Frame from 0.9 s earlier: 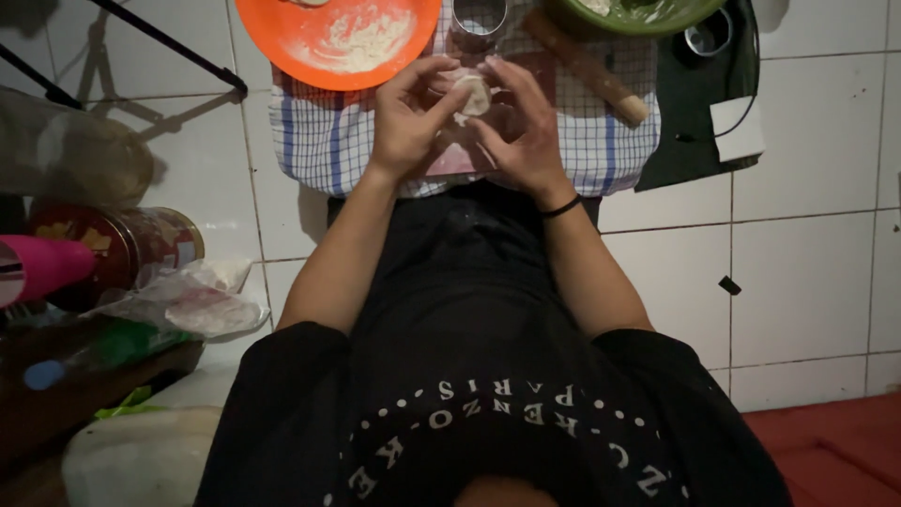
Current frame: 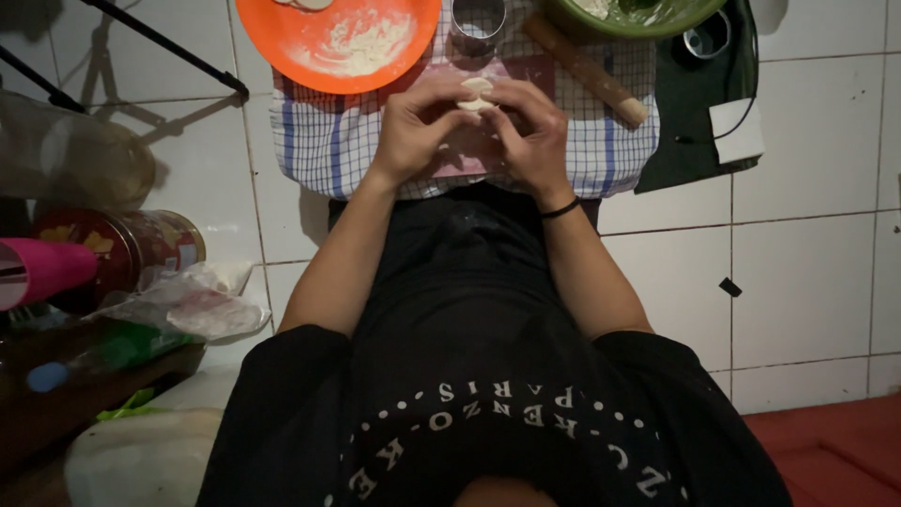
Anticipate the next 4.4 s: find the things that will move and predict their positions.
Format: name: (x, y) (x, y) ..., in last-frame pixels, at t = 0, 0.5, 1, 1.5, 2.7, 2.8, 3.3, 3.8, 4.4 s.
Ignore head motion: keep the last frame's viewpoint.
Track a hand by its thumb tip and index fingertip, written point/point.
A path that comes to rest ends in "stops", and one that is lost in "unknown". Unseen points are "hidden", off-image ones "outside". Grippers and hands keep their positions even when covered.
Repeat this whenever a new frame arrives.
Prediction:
small white dough dumpling: (476, 96) (475, 98) (478, 103) (480, 111) (477, 100) (478, 106) (477, 103) (479, 105) (475, 117)
left hand: (471, 117)/(472, 95) (472, 110)/(471, 75) (473, 113)/(471, 101) (466, 118)/(476, 114) (471, 116)/(471, 105) (471, 119)/(471, 110) (479, 122)/(478, 92) (475, 123)/(478, 99) (472, 134)/(477, 91)
right hand: (484, 112)/(484, 96) (483, 115)/(486, 90) (487, 112)/(488, 102) (486, 120)/(493, 121) (484, 112)/(487, 115) (484, 115)/(487, 119) (486, 106)/(483, 98) (484, 112)/(485, 92) (482, 119)/(483, 117)

